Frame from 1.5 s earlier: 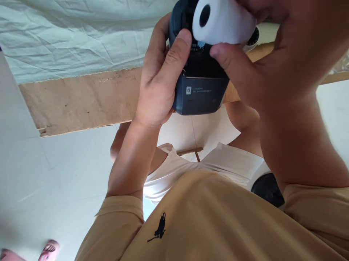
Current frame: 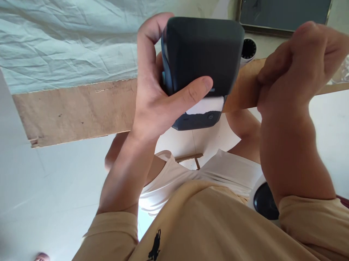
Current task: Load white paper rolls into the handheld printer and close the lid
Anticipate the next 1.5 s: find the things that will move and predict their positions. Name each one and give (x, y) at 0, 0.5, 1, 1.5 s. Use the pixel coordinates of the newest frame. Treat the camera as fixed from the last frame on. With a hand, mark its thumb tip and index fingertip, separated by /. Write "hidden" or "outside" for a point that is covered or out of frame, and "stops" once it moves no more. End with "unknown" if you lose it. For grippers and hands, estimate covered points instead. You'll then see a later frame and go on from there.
left hand: (210, 82)/(193, 30) (206, 81)/(195, 32) (206, 78)/(192, 32) (208, 80)/(181, 19)
right hand: (305, 34)/(283, 76) (273, 49)/(265, 81) (273, 125)/(267, 132) (259, 137)/(258, 143)

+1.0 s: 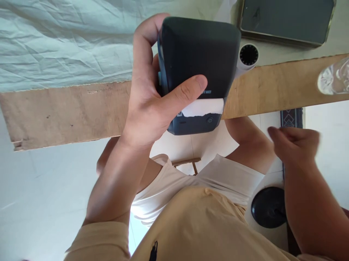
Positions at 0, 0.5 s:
left hand: (205, 85)/(190, 34) (206, 88)/(178, 18)
right hand: (273, 133)/(267, 140) (258, 143)/(257, 149)

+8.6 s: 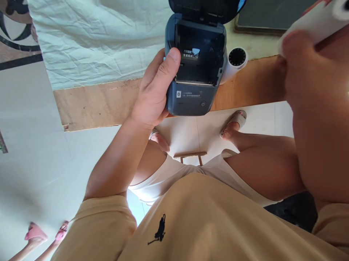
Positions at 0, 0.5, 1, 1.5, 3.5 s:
dark blue handheld printer: (196, 62) (196, 62) (196, 62) (199, 64) (200, 73)
thin white paper roll with wide black core: (233, 65) (233, 65) (235, 62) (239, 76) hidden
thick white paper roll with narrow core: (315, 26) (279, 41) (292, 31) stops
right hand: (289, 41)/(304, 8) (261, 67)/(298, 9) (234, 84)/(234, 46) (231, 93)/(231, 70) unknown

